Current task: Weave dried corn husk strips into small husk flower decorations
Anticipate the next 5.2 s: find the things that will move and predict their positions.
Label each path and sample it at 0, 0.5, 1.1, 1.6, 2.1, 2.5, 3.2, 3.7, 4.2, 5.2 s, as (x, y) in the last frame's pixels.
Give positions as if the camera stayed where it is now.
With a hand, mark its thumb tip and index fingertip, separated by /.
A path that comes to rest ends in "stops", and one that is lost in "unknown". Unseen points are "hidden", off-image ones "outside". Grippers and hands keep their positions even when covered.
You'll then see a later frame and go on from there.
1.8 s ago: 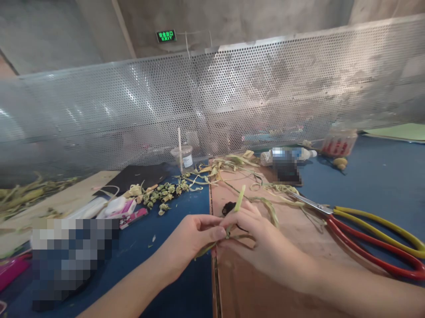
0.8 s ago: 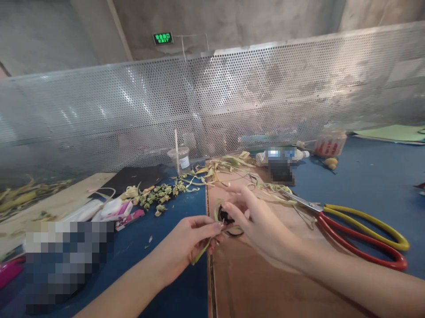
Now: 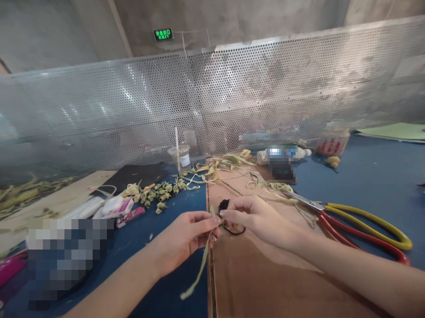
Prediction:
pale green corn husk strips woven into a knot: (215, 224) (216, 218) (214, 218) (220, 222) (224, 235) (225, 237) (226, 238) (222, 229) (221, 226) (224, 229)
left hand: (219, 220)/(220, 226) (215, 213)/(215, 212) (215, 215)/(216, 215) (221, 222)/(223, 222) (227, 228)/(236, 232) (230, 239)/(239, 238) (228, 236)/(239, 239) (221, 222)/(213, 213) (218, 217)/(210, 209) (225, 228)/(221, 226)
right hand: (224, 213)/(230, 227) (214, 234)/(225, 253) (227, 240)/(241, 254) (230, 220)/(243, 238) (220, 219)/(224, 225) (220, 220)/(224, 228) (223, 214)/(228, 237) (220, 229)/(220, 233) (221, 227)/(228, 228) (226, 229)/(231, 230)

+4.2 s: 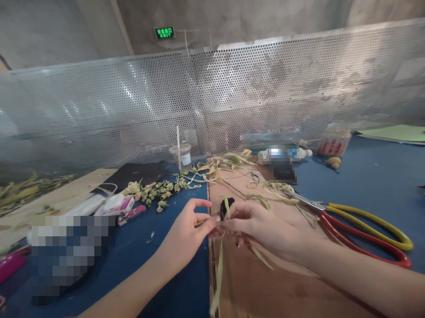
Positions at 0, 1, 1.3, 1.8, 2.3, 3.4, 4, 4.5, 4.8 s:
pale green corn husk strips woven into a knot: (224, 224) (227, 227) (226, 224) (224, 223) (227, 225) (224, 221) (222, 224) (229, 212) (229, 214)
left hand: (221, 215)/(212, 207) (227, 226)/(223, 224) (225, 224)/(217, 227) (223, 220)/(217, 225) (229, 227)/(225, 212) (222, 219)/(219, 230) (222, 218)/(217, 233) (224, 220)/(225, 214) (232, 235)/(231, 233)
right hand: (224, 225)/(230, 226) (229, 227)/(233, 228) (229, 220)/(232, 226) (227, 224)/(234, 227) (227, 217)/(235, 226) (225, 214)/(236, 226) (225, 216)/(238, 228) (232, 204)/(242, 215) (232, 205)/(238, 216)

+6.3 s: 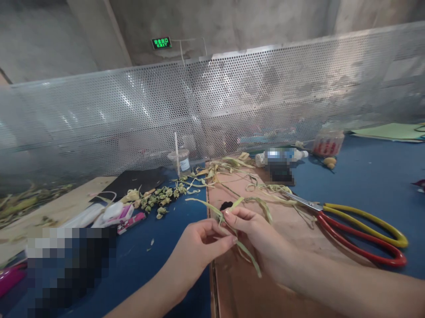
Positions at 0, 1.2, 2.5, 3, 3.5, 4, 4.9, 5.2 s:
pale green corn husk strips woven into a knot: (227, 224) (216, 219) stops
left hand: (234, 236)/(232, 243) (217, 219)/(217, 206) (216, 221)/(218, 212) (217, 221)/(218, 215) (217, 220)/(219, 216) (215, 221)/(216, 216) (226, 228)/(224, 217) (222, 222)/(222, 216)
right hand: (226, 213)/(230, 223) (224, 232)/(218, 209) (216, 238)/(215, 215) (217, 234)/(215, 215) (218, 231)/(219, 221) (219, 225)/(225, 223) (222, 217)/(233, 227) (224, 217)/(228, 229)

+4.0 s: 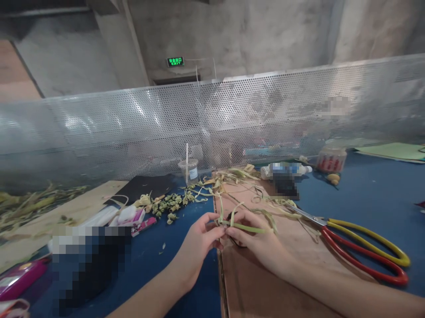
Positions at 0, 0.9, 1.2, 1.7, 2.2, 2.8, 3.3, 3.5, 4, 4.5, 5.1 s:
pale green corn husk strips woven into a knot: (224, 224) (227, 225) (225, 225) (224, 222) (232, 233) (232, 232) (228, 235) (229, 230) stops
left hand: (225, 227)/(226, 223) (236, 234)/(233, 224) (233, 228)/(232, 223) (225, 223)/(227, 219) (235, 241)/(237, 239) (236, 237)/(240, 238) (233, 236)/(235, 237) (230, 236)/(233, 238) (229, 234)/(231, 238) (232, 236)/(235, 240) (232, 234)/(237, 237)
right hand: (229, 230)/(235, 229) (232, 224)/(241, 233) (234, 224)/(237, 235) (238, 231)/(227, 227) (235, 221)/(230, 227) (236, 225)/(237, 224) (234, 240)/(227, 228) (235, 237)/(231, 230) (232, 230)/(231, 231) (240, 226)/(230, 227) (238, 231)/(226, 229)

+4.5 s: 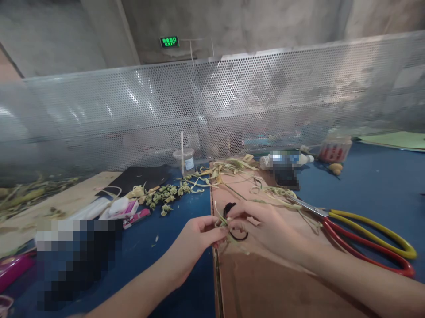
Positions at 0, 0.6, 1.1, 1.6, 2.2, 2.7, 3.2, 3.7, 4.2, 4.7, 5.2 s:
pale green corn husk strips woven into a knot: (224, 224) (223, 224) (221, 221) (222, 225) (219, 222) (221, 219) (219, 217) (219, 213) (224, 218) (226, 221) (226, 221)
left hand: (229, 230)/(231, 234) (228, 229)/(234, 231) (229, 229)/(231, 223) (219, 216)/(226, 225) (219, 215)/(221, 218) (216, 213)/(219, 218) (212, 207)/(213, 210) (204, 207)/(210, 208) (216, 212)/(215, 219) (219, 214)/(219, 222) (216, 212)/(215, 222)
right hand: (237, 220)/(226, 221) (235, 225)/(222, 223) (234, 222)/(226, 223) (234, 221)/(221, 222) (231, 220)/(219, 222) (229, 229)/(217, 204) (237, 235)/(221, 197) (240, 232)/(227, 188) (236, 237)/(221, 197) (238, 231)/(220, 200) (241, 232)/(221, 196)

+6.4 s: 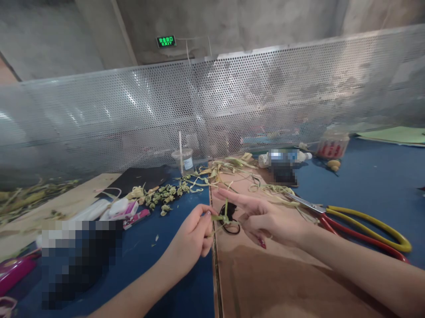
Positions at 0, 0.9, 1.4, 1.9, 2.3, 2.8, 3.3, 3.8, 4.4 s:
pale green corn husk strips woven into a knot: (224, 220) (231, 227) (230, 225) (229, 225) (229, 225) (226, 221) (231, 227) (231, 226) (223, 218)
left hand: (211, 213)/(215, 219) (220, 223)/(229, 227) (225, 223)/(220, 230) (223, 221)/(222, 225) (225, 224)/(226, 227) (222, 220)/(224, 224) (228, 229)/(228, 231) (226, 224)/(222, 231) (218, 214)/(215, 222)
right hand: (251, 231)/(220, 194) (255, 229)/(222, 196) (254, 228)/(222, 194) (251, 226)/(223, 192) (250, 228)/(223, 194) (240, 199)/(230, 185) (230, 212)/(234, 220) (228, 215)/(233, 228) (227, 217)/(231, 225)

